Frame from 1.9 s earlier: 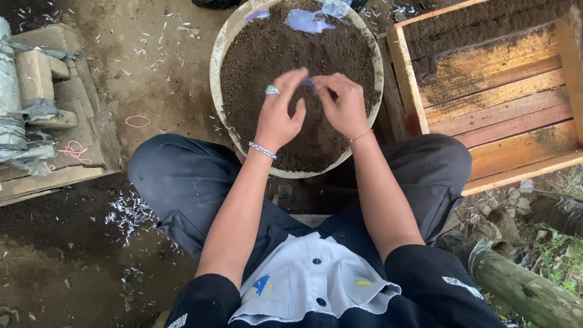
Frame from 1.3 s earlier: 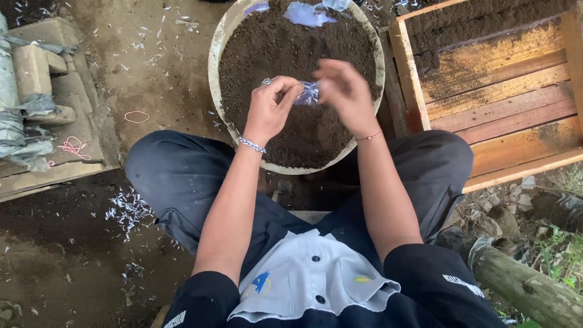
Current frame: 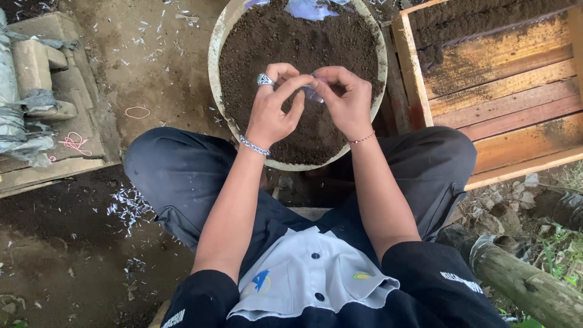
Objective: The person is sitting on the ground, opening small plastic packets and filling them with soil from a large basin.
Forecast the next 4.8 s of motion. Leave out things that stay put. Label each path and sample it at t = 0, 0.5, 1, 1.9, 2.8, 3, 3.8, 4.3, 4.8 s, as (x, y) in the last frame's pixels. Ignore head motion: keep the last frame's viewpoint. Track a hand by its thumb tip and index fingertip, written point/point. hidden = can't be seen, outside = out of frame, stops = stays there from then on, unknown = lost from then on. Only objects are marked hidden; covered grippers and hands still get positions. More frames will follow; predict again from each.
small clear plastic packet: (312, 91) (301, 88) (274, 109) (278, 117) (283, 107) (282, 106) (291, 96) (293, 106) (292, 107)
left hand: (301, 90)/(313, 80) (291, 93)/(302, 82) (267, 104)/(274, 106) (278, 107)/(273, 90) (277, 101)/(277, 102) (270, 101)/(287, 105) (273, 99)/(285, 89) (279, 105)/(288, 102) (272, 111)/(295, 103)
right hand: (312, 80)/(316, 74) (305, 87)/(308, 75) (277, 107)/(277, 85) (285, 111)/(280, 110) (288, 117)/(288, 114) (287, 114)/(288, 112) (300, 100)/(304, 75) (301, 105)/(301, 80) (301, 106)/(301, 82)

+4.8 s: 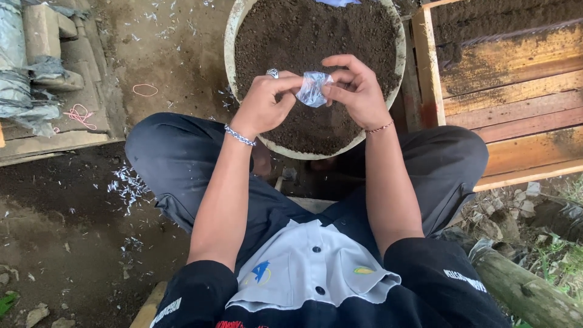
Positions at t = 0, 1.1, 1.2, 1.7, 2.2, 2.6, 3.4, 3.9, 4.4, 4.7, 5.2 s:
small clear plastic packet: (312, 89) (321, 84) (319, 84) (320, 87) (313, 82) (299, 67) (296, 68) (310, 76) (305, 72) (312, 71) (308, 65)
left hand: (292, 91)/(316, 86) (302, 100)/(315, 92) (301, 100)/(316, 92) (310, 89)/(317, 89) (309, 89)/(308, 69) (298, 77)/(293, 56) (297, 82)/(297, 68) (302, 85)/(305, 73) (307, 77)/(309, 61) (316, 77)/(318, 61) (305, 71)/(312, 59)
right hand: (321, 89)/(324, 64) (326, 85)/(328, 61) (325, 86)/(328, 62) (327, 85)/(329, 60) (324, 82)/(328, 64) (310, 137)/(346, 105) (320, 80)/(323, 71) (359, 22)/(339, 46) (343, 39)/(341, 54) (304, 92)/(317, 67) (328, 77)/(327, 80)

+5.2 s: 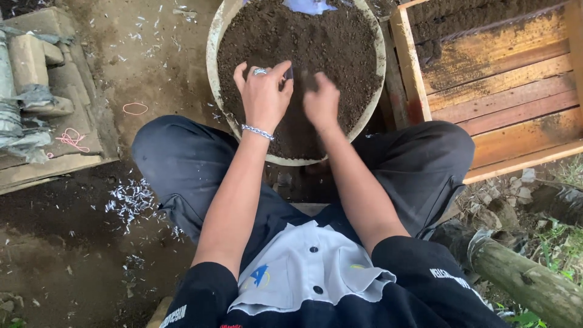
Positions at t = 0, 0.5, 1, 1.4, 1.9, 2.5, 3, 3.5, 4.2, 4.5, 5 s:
small clear plastic packet: (287, 74) (295, 77) (307, 68) (302, 75) (313, 76) (309, 79) (299, 74) (291, 74) (301, 82) (302, 83) (296, 84)
left hand: (285, 80)/(291, 67) (289, 89)/(294, 72) (304, 77)/(301, 57) (301, 82)/(299, 61) (293, 85)/(292, 58) (319, 92)/(318, 79) (311, 85)/(309, 68) (301, 81)/(296, 54) (310, 92)/(309, 70) (312, 93)/(312, 72) (312, 91)/(310, 77)
right hand: (310, 83)/(309, 86) (320, 31)/(307, 56) (340, 64)/(328, 61) (305, 95)/(310, 60) (310, 87)/(304, 69) (309, 88)/(323, 69) (303, 77)/(304, 70) (300, 99)/(293, 90) (345, 11)/(328, 24) (344, 11)/(327, 23) (346, 21)/(322, 39)

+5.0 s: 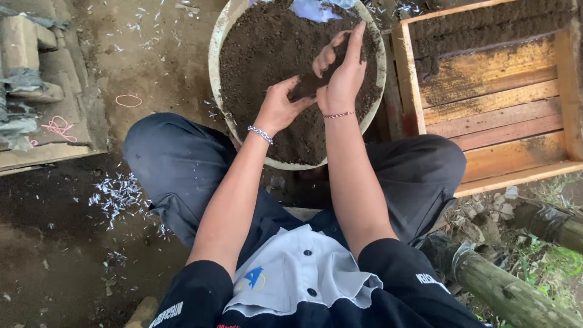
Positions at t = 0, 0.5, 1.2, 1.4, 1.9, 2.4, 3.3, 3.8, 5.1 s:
small clear plastic packet: (302, 89) (293, 86) (307, 89) (307, 86) (341, 81) (463, 68) (445, 74) (459, 63) hidden
left hand: (317, 97)/(315, 83) (303, 88)/(296, 72) (295, 71)/(313, 76) (294, 69)/(316, 72) (313, 61)/(333, 66) (333, 78)/(329, 67) (330, 85)/(325, 74) (317, 79)/(312, 70) (321, 76)/(306, 55)
right hand: (359, 32)/(333, 47) (309, 94)/(316, 78) (303, 103)/(314, 84) (301, 103)/(311, 94) (325, 92)/(335, 71) (453, 69)/(459, 73) (440, 84)/(450, 64) (461, 70)/(470, 57) (329, 64)/(328, 64)

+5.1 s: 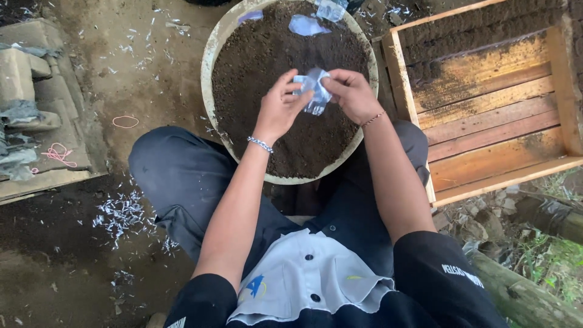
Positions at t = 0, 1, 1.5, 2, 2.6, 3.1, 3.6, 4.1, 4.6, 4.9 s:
small clear plastic packet: hidden hidden hidden (294, 96) (300, 102) (302, 103) (304, 103) (308, 101) (290, 93) (267, 91)
stack of flat plastic packets: (314, 90) (332, 97) (309, 100) (309, 102) (314, 102) (314, 100) (313, 99) (314, 100) (311, 100) (309, 105)
left hand: (312, 93)/(296, 72) (322, 90)/(318, 96) (295, 94)/(298, 102) (298, 94)/(286, 109) (301, 96)/(301, 103) (298, 97)/(303, 102) (301, 98)/(285, 89) (308, 107)/(306, 92) (295, 102)/(292, 85) (270, 99)/(265, 92)
right hand: (320, 80)/(318, 80) (325, 87)/(329, 94) (307, 96)/(305, 80) (305, 96)/(318, 84) (313, 94)/(313, 92) (312, 99)/(317, 101) (315, 92)/(321, 74) (319, 92)/(325, 75) (312, 96)/(314, 95) (263, 133)/(268, 111)

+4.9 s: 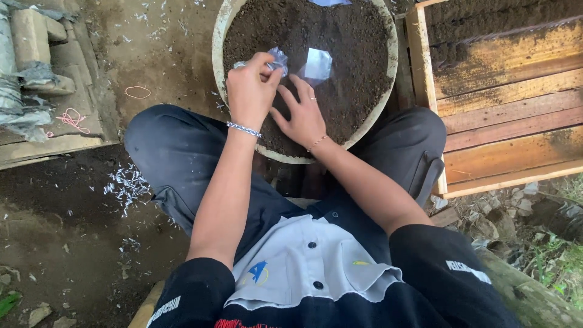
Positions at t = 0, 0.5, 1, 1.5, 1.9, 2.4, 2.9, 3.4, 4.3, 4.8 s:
small clear plastic packet: (277, 62) (260, 65) (272, 71) (276, 76) (274, 65) (266, 60) (265, 62) (270, 74) (297, 73) (294, 76)
left hand: (280, 70)/(275, 62) (260, 72)/(259, 59) (268, 80)/(270, 65) (267, 87)/(268, 81) (277, 72)/(279, 56) (258, 65)/(264, 50) (266, 70)/(265, 55) (274, 81)/(271, 62) (308, 94)/(305, 63) (310, 91)/(310, 63)
right hand: (272, 107)/(278, 85) (261, 113)/(252, 87) (288, 63)/(291, 76) (294, 26)/(283, 54) (310, 38)/(291, 41) (271, 79)/(274, 50) (287, 47)/(285, 69) (302, 40)/(285, 33) (297, 83)/(288, 71) (296, 79)/(303, 74)

